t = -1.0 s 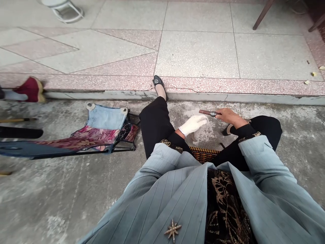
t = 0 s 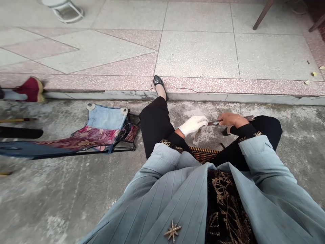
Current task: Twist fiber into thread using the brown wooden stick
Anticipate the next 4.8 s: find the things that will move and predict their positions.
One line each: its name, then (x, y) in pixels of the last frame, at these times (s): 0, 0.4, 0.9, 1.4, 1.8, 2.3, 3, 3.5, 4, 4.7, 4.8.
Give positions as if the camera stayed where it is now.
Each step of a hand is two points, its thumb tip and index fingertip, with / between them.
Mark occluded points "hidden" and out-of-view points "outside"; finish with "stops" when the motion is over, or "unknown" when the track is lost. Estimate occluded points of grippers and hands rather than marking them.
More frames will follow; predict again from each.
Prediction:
brown wooden stick wound with gray thread: (215, 123) (217, 104) (215, 108) (213, 110) (213, 108) (216, 113) (213, 117) (218, 103) (214, 118) (217, 101) (215, 104)
curved tan wooden piece: (197, 134) (195, 132) (197, 135) (195, 133) (193, 135) (197, 132) (201, 132) (205, 132) (194, 140) hidden hidden
right hand: (218, 125)/(220, 127) (220, 111)/(217, 111) (218, 113)/(219, 114) (217, 115)/(215, 116) (216, 112)/(217, 115) (220, 118)/(217, 120) (216, 121)/(218, 123) (221, 107)/(221, 110) (217, 121)/(220, 123) (219, 106)/(219, 109) (216, 109)/(217, 111)

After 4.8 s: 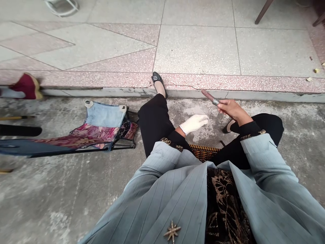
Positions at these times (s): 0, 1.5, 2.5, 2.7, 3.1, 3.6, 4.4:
brown wooden stick wound with gray thread: (215, 101) (215, 110) (214, 111) (214, 103) (216, 102) (212, 116) (212, 128)
curved tan wooden piece: hidden (198, 133) (202, 137) (208, 132) (211, 127) (208, 127) hidden
right hand: (216, 106)/(217, 108) (219, 115)/(215, 116) (218, 116)/(213, 116) (217, 107)/(216, 108) (218, 107)/(218, 108) (217, 121)/(212, 121) (218, 129)/(214, 129)

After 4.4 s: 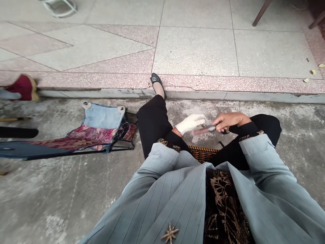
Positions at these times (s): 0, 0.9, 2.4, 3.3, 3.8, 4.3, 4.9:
brown wooden stick wound with gray thread: (211, 129) (212, 131) (209, 123) (209, 110) (211, 101) (212, 118) (213, 99)
curved tan wooden piece: hidden (199, 140) (205, 140) stops
left hand: (208, 120)/(206, 123) (200, 114)/(201, 117) (204, 121)/(202, 123) (204, 119)/(202, 122) (207, 114)/(205, 119) (207, 119)/(205, 122) (207, 118)/(206, 122)
right hand: (216, 130)/(213, 130) (217, 131)/(214, 131) (213, 125)/(215, 127) (212, 115)/(215, 115) (213, 105)/(213, 107) (214, 120)/(217, 121) (214, 104)/(214, 105)

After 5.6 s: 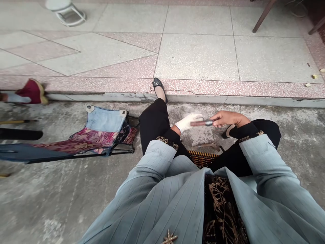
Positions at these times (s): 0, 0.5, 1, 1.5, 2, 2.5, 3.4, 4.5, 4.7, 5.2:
brown wooden stick wound with gray thread: (208, 123) (211, 117) (216, 101) (211, 130) (214, 105) (211, 120) (212, 116) (213, 103) (213, 109) (212, 111)
curved tan wooden piece: (206, 144) (206, 144) (206, 144) (206, 144) (206, 144) (206, 144) (207, 141) (208, 141) (209, 138) (209, 141)
right hand: (213, 126)/(210, 126) (214, 120)/(215, 120) (216, 105)/(216, 108) (216, 132)/(217, 133) (216, 110)/(215, 111) (216, 125)/(210, 125) (217, 121)/(211, 121) (215, 107)/(216, 110) (215, 113)/(215, 114) (215, 115)/(216, 117)

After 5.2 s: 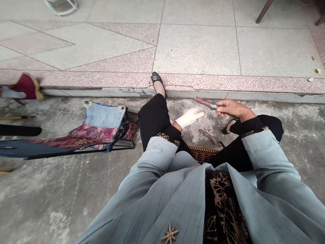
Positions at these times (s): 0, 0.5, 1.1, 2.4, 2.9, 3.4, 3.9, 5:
brown wooden stick wound with gray thread: (213, 106) (214, 106) (213, 111) hidden (212, 128) (216, 104) (209, 126) (219, 95)
left hand: (207, 113)/(205, 118) (206, 119)/(204, 121) (206, 115)/(207, 118) (208, 121)/(207, 124) (204, 114)/(203, 116) (208, 122)/(207, 124) (205, 116)/(204, 119) (206, 114)/(206, 119)
right hand: (215, 111)/(216, 113) (216, 109)/(217, 106) (216, 117)/(211, 116) unknown

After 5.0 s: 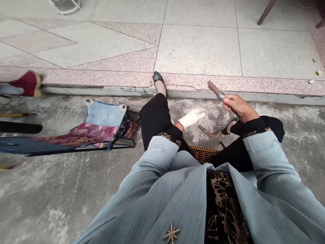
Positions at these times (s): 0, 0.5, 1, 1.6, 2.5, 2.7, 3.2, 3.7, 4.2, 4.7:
brown wooden stick wound with gray thread: (221, 96) (217, 113) (220, 95) (213, 129) (214, 125) (214, 118) (214, 110) (217, 102) (212, 126) (215, 104)
curved tan wooden piece: (209, 134) (210, 135) (210, 134) (204, 129) stops
left hand: (208, 114)/(207, 119) (209, 119)/(207, 122) (209, 115)/(207, 120) (208, 118)/(206, 121) (205, 112)/(204, 116) (204, 111)/(204, 114) (208, 121)/(208, 123) (207, 113)/(206, 117) (208, 120)/(207, 123) (210, 121)/(209, 124)
right hand: (221, 101)/(219, 104) (218, 115)/(221, 116) (221, 100)/(219, 103) (216, 129)/(218, 130) (217, 125)/(220, 126) (217, 121)/(218, 123) (216, 113)/(219, 114) (219, 107)/(217, 110) (215, 128)/(217, 128) (215, 106)/(217, 108)

